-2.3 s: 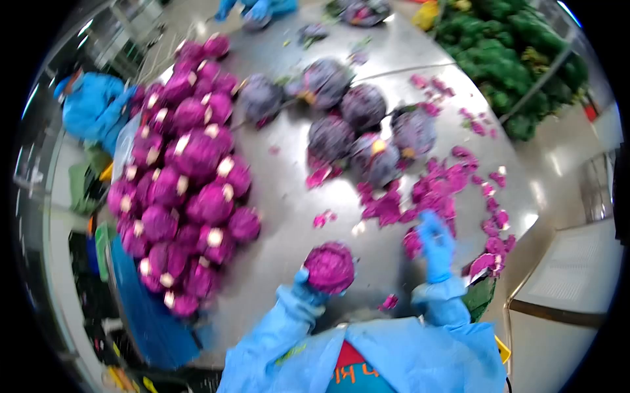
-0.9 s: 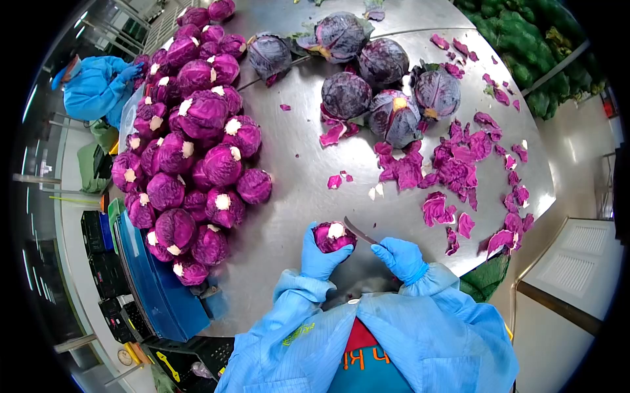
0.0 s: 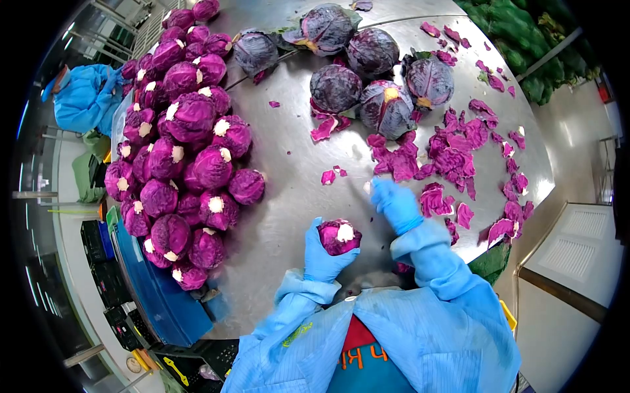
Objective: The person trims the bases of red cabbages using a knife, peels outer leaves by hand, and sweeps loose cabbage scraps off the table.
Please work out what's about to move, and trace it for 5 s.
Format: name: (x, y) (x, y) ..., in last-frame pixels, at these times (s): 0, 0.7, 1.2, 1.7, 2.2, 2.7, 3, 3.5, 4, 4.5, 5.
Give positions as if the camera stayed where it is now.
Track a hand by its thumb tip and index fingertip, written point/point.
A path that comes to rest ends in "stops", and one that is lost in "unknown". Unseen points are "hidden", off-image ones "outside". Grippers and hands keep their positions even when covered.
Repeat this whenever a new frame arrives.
curved knife with wooden handle: (375, 187) (358, 195) (343, 229) (377, 197) (450, 139) (491, 102) (461, 121) (476, 159) (523, 221) (443, 58) (407, 97)
small peeled red cabbage: (339, 238) (313, 233) (307, 246) (167, 202) (177, 196) (200, 195) stops
red cabbage: (429, 82) (429, 82) (429, 82) (429, 82) (429, 82) (429, 82) (429, 82) (429, 82) (429, 82) (427, 82) (379, 120)
leafy dark red cabbage: (386, 108) (386, 108) (386, 108) (386, 108) (386, 108) (386, 108) (386, 108) (386, 108) (386, 108) (378, 120) (328, 96)
heap of purple cabbage scraps: (443, 157) (443, 157) (443, 157) (443, 157) (443, 157) (440, 152) (430, 168) (455, 186) (489, 268) hidden hidden
left hand: (357, 252)/(319, 221) (336, 252)/(298, 208) (329, 255)/(295, 215) (197, 194)/(146, 201) (190, 183)/(155, 184) (361, 187)/(362, 134) (411, 278)/(411, 215) (462, 227)/(466, 173) (472, 219)/(470, 196) (399, 142)/(389, 106) (335, 115)/(313, 88)
right hand: (372, 185)/(376, 194) (353, 222)/(349, 203) (338, 238)/(338, 231) (362, 215)/(360, 204) (404, 208)/(404, 197) (484, 116)/(490, 105) (456, 140)/(455, 121) (474, 179)/(470, 162) (520, 234)/(517, 220) (433, 64)/(437, 66) (395, 105)/(394, 112)

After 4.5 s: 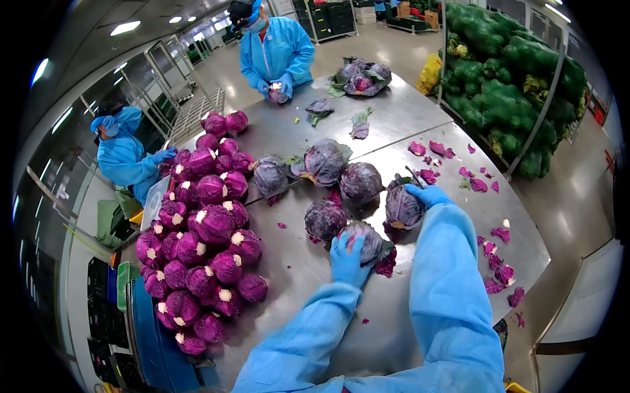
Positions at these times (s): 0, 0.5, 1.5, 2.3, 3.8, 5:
curved knife with wooden handle: (417, 181) (380, 224) (496, 166) (411, 172) hidden hidden
red cabbage: (405, 205) (358, 244) (353, 254) stops
leafy dark red cabbage: (358, 245) (322, 223) (316, 225) stops
bunch of loose cabbage leaves and scraps: (448, 165) (448, 165) (448, 165) (410, 189) (445, 253) hidden
left hand: (373, 262)/(362, 235) (325, 239)/(307, 219) (416, 242)/(392, 218) (414, 230)/(385, 208) (440, 251)/(435, 225) (469, 207)/(471, 197)
right hand: (407, 189)/(415, 188) (367, 233)/(372, 237) (488, 178)/(496, 172) (419, 185)/(409, 181) (506, 226)/(502, 217) (529, 282)/(526, 270)

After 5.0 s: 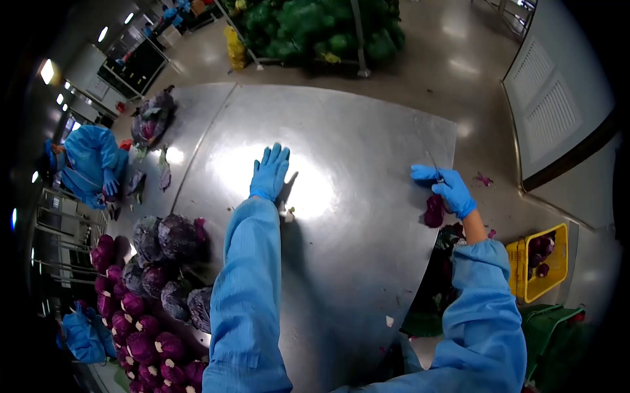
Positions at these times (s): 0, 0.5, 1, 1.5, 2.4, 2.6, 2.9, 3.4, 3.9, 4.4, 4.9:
curved knife with wooden handle: hidden (366, 232) (342, 366) (419, 332) (269, 330) (252, 327) (228, 338) (237, 308) (232, 327) (272, 296) (275, 373)
red cabbage: (203, 309) (203, 309) (203, 309) (203, 309) (241, 343) (249, 352) (244, 355) (236, 365) (233, 372) outside (257, 386)
purple outer cabbage leaf: hidden hidden hidden hidden hidden hidden hidden (240, 343) (221, 338) (258, 319) (258, 319)
left hand: (287, 164)/(284, 149) (396, 290)/(377, 263) (247, 361)/(240, 350) (350, 376)/(347, 358) (259, 359)/(232, 357) (267, 377)/(248, 378) (240, 354)/(220, 345) (237, 366)/(215, 359) (239, 379)/(215, 360) outside/(234, 386) (270, 391)/(234, 375)
right hand: (435, 187)/(422, 172) (378, 261)/(368, 250) (334, 357)/(323, 344) (419, 320)/(417, 301) (258, 341)/(265, 333) (253, 350)/(260, 329) (240, 351)/(245, 343) (239, 326)/(248, 310) (233, 343)/(241, 333) (286, 314)/(280, 294) (289, 386)/(285, 378)

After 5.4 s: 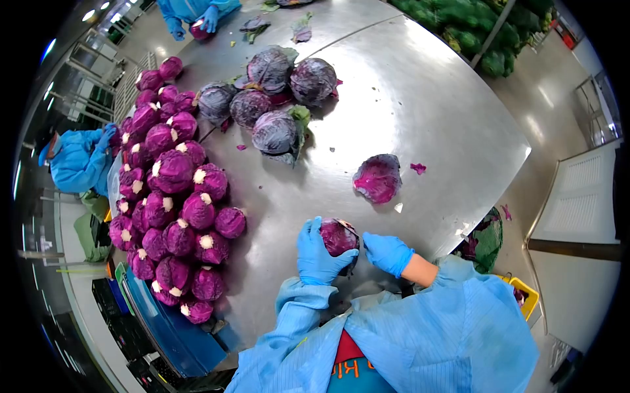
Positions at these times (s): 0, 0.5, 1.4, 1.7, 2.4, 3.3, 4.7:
curved knife with wooden handle: (360, 242) (350, 210) (447, 216) (476, 217) (436, 192) (378, 221) (416, 196)
red cabbage: (336, 242) (308, 258) (302, 261) (322, 255) (325, 259) (378, 234) (386, 226)
purple outer cabbage leaf: (378, 178) (378, 178) (457, 212) hidden hidden hidden hidden
dark outer cabbage leaf: hidden (344, 237) (434, 223) hidden hidden hidden hidden
left hand: (354, 252)/(318, 221) (322, 281)/(288, 241) (321, 265)/(275, 246) (342, 265)/(300, 237) (330, 261)/(299, 232) (389, 246)/(351, 213) (296, 358)/(293, 359)
right hand: (367, 250)/(367, 243) (358, 228)/(360, 221) (433, 212)/(436, 192) (481, 236)/(489, 217) (439, 198)/(437, 192) (384, 231)/(392, 233) unknown

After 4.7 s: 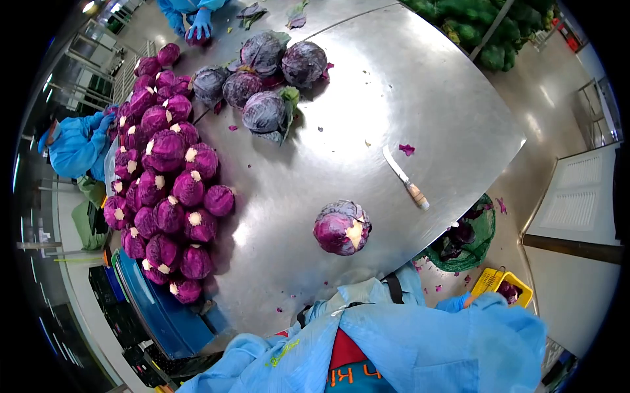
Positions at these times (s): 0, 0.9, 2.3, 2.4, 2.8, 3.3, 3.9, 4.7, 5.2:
curved knife with wooden handle: (406, 179) (406, 179) (406, 179) (402, 175) (395, 169) (352, 191) (482, 202) (348, 174) (455, 188)
red cabbage: (342, 228) (342, 228) (342, 228) (342, 228) (366, 193) (336, 221) (329, 225) (333, 217) (325, 217)
purple outer cabbage leaf: hidden hidden hidden hidden hidden hidden hidden (349, 188) (431, 199)
left hand: (281, 340)/(278, 342) (292, 339)/(291, 342) (288, 329)/(284, 333) (278, 296)/(272, 298) (394, 208)/(369, 159) (353, 237)/(315, 193) (336, 247)/(303, 204) (342, 230)/(323, 185) (330, 239)/(314, 190)

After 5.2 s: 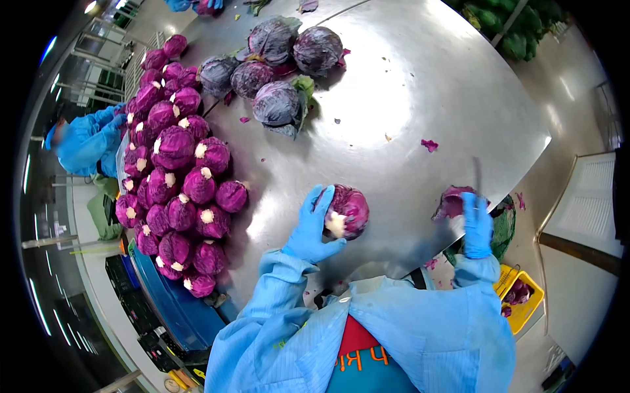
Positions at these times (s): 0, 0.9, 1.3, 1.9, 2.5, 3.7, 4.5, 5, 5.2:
curved knife with wooden handle: (477, 187) (382, 211) (424, 207) (473, 200) (376, 196) (377, 191) (344, 213) (349, 217) hidden
red cabbage: (342, 212) (361, 214) (366, 214) (342, 232) (370, 231) (344, 237) (361, 232) (360, 234) (342, 243)
purple outer cabbage leaf: (454, 202) (463, 204) (463, 204) (494, 212) hidden hidden hidden hidden hidden
small purple cabbage leaf piece: hidden hidden (388, 194) (454, 213) (471, 219) stops
magenta cabbage leaf: hidden hidden hidden hidden hidden (373, 219) (403, 203) (403, 203) (392, 212)
left hand: (345, 244)/(330, 192) (381, 236)/(341, 191) (388, 233)/(343, 196) (352, 261)/(322, 211) (378, 256)/(361, 205) (347, 250)/(321, 214) (365, 260)/(351, 217) (368, 264)/(348, 205) (343, 262)/(326, 218)
right hand: (467, 200)/(467, 197) (379, 219)/(389, 224) (394, 187)/(391, 204) (461, 204)/(473, 194) (380, 218)/(381, 210) (385, 210)/(388, 203) (349, 230)/(350, 221) (350, 227)/(352, 219) (403, 199)/(405, 199)

